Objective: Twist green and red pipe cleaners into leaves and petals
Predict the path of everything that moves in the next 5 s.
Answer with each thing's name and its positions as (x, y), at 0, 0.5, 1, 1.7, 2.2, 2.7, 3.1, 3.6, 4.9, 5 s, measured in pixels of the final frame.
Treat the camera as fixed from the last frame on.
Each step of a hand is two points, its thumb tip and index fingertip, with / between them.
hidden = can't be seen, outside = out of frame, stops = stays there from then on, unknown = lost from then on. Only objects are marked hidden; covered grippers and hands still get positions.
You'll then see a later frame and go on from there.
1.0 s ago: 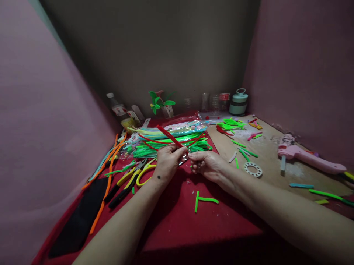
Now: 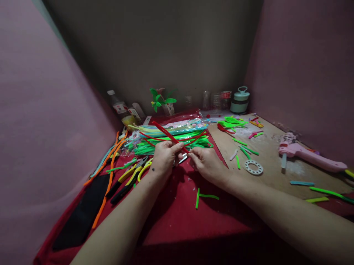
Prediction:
red pipe cleaner: (172, 138) (173, 139) (176, 139) (178, 136) (179, 134) (179, 133) (179, 134) (180, 133) (182, 135) (182, 136)
left hand: (186, 143)/(183, 151) (186, 143)/(181, 151) (190, 146)/(184, 154) (189, 145)/(187, 147) (189, 144)/(188, 144) (189, 145)/(189, 145) (188, 145)/(189, 144) (189, 145)/(190, 144) (192, 148)/(191, 149) (193, 148)/(191, 150)
right hand: (189, 155)/(191, 163) (192, 157)/(190, 164) (187, 159)/(192, 160) (189, 156)/(192, 157) (187, 155)/(190, 158) (189, 161)/(192, 163) (188, 158)/(189, 161) (187, 158)/(190, 159) (193, 162)/(191, 164) (193, 161)/(192, 162)

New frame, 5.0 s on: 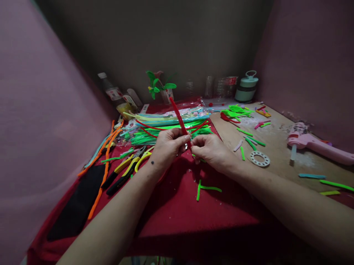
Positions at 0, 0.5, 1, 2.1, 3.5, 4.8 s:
red pipe cleaner: (182, 124) (182, 126) (181, 128) (178, 130) (184, 131) (184, 131)
left hand: (194, 137)/(192, 140) (195, 139)/(192, 143) (195, 140)/(191, 145) (191, 137)/(184, 144) (192, 136)/(188, 140) (192, 137)/(187, 140)
right hand: (194, 152)/(192, 153) (190, 151)/(193, 154) (190, 150)/(194, 151) (188, 152)/(189, 152) (189, 147)/(190, 148) (188, 145)/(190, 149)

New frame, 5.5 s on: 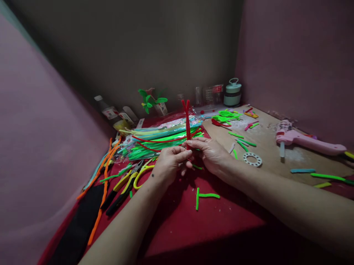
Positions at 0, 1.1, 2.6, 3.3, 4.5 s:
red pipe cleaner: (188, 130) (190, 130) (188, 133) (180, 140) (184, 152)
left hand: (193, 152)/(191, 159) (191, 152)/(194, 154) (195, 154)/(191, 159) (184, 148)/(181, 147) (181, 154)/(181, 159)
right hand: (187, 144)/(187, 145) (189, 141)/(189, 144) (188, 143)/(188, 145) (185, 152)/(186, 153) (186, 161)/(188, 168)

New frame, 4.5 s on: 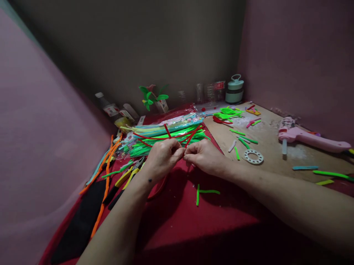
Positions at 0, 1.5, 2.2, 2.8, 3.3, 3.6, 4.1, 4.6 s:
left hand: (182, 150)/(181, 156) (182, 149)/(181, 146) (187, 152)/(183, 156) (189, 146)/(183, 148) (186, 145)/(185, 145) (183, 147)/(186, 150) (182, 148)/(180, 157) (188, 146)/(185, 151)
right hand: (187, 158)/(189, 165) (186, 156)/(190, 158) (187, 156)/(189, 160) (188, 149)/(186, 155) (188, 148)/(188, 153) (187, 149)/(189, 155) (184, 148)/(182, 150) (188, 147)/(191, 156)

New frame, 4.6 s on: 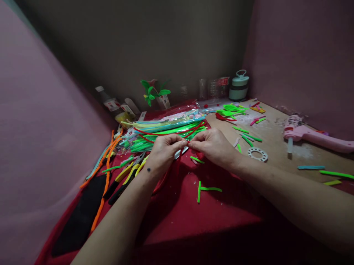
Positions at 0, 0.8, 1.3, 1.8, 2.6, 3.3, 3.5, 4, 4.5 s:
red pipe cleaner: (188, 143) (187, 146) (187, 148) (188, 144) (188, 147) (188, 146) (190, 155) (194, 146) (197, 142)
left hand: (191, 142)/(187, 147) (189, 138)/(185, 141) (188, 142)/(185, 148) (188, 137)/(187, 139) (189, 139)/(183, 146) (186, 137)/(184, 144) (187, 137)/(184, 143) (187, 139)/(187, 133) (190, 150)/(197, 148)
right hand: (190, 143)/(193, 152) (184, 148)/(188, 154) (188, 151)/(190, 155) (189, 147)/(189, 148) (186, 152)/(190, 157) (186, 150)/(184, 155) (187, 148)/(184, 152) (190, 142)/(188, 142) (194, 139)/(196, 136)

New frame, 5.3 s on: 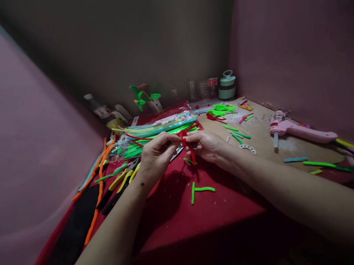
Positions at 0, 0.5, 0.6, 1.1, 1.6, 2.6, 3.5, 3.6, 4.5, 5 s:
left hand: (180, 144)/(181, 144) (179, 148)/(182, 151) (179, 150)/(180, 152) (184, 151)/(184, 146) (189, 151)/(181, 137) (186, 157)/(189, 159) (185, 148)/(178, 152) (183, 150)/(178, 154) (181, 150)/(183, 148) (185, 154)/(186, 154)
right hand: (183, 141)/(185, 140) (182, 145)/(184, 144) (182, 145)/(185, 146) (181, 147)/(185, 146) (182, 145)/(185, 145) (183, 144)/(186, 144) (181, 146)/(185, 145) (181, 148)/(184, 149) (185, 144)/(185, 140) (186, 143)/(187, 141)

